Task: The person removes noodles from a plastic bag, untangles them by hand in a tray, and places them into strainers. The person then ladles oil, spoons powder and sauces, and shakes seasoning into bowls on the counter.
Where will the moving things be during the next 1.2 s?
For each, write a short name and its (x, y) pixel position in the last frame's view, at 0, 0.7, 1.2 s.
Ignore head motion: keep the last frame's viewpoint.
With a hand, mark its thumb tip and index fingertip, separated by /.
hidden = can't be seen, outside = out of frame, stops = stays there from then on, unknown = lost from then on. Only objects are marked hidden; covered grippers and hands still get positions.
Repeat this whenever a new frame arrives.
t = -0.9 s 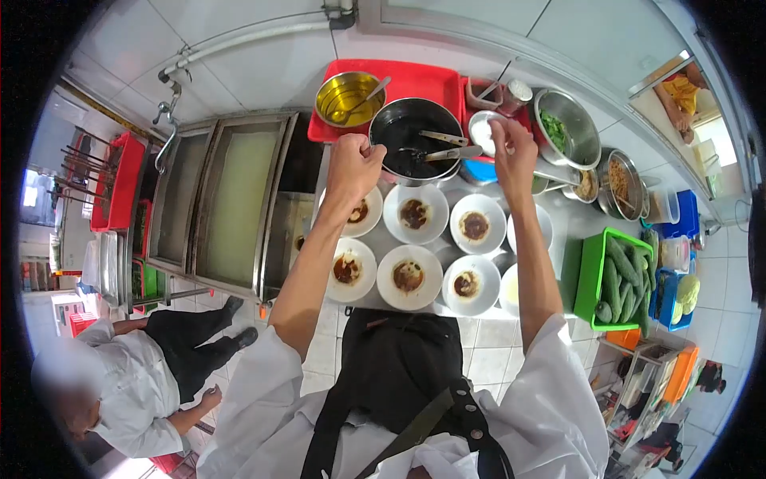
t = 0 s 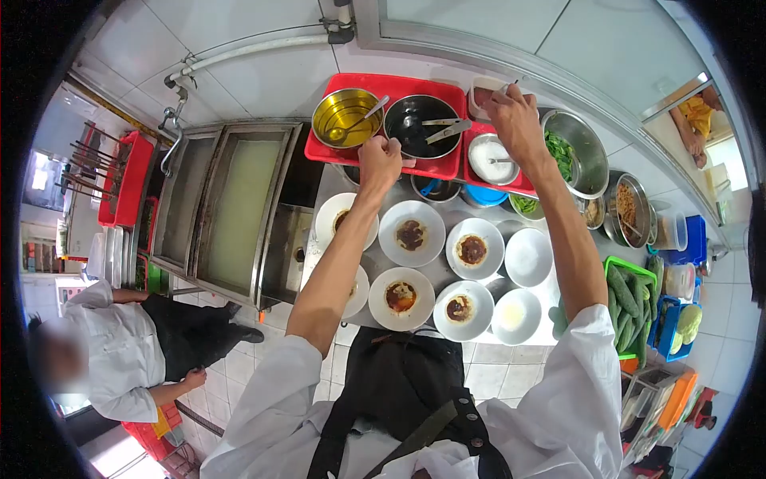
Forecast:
small square container of red-brown seasoning: (488, 98) (362, 247) (326, 259)
left hand: (400, 139)/(393, 156) (381, 268)/(361, 224) (346, 274)/(316, 243)
right hand: (495, 114)/(492, 111) (379, 249)/(370, 233) (365, 240)/(365, 240)

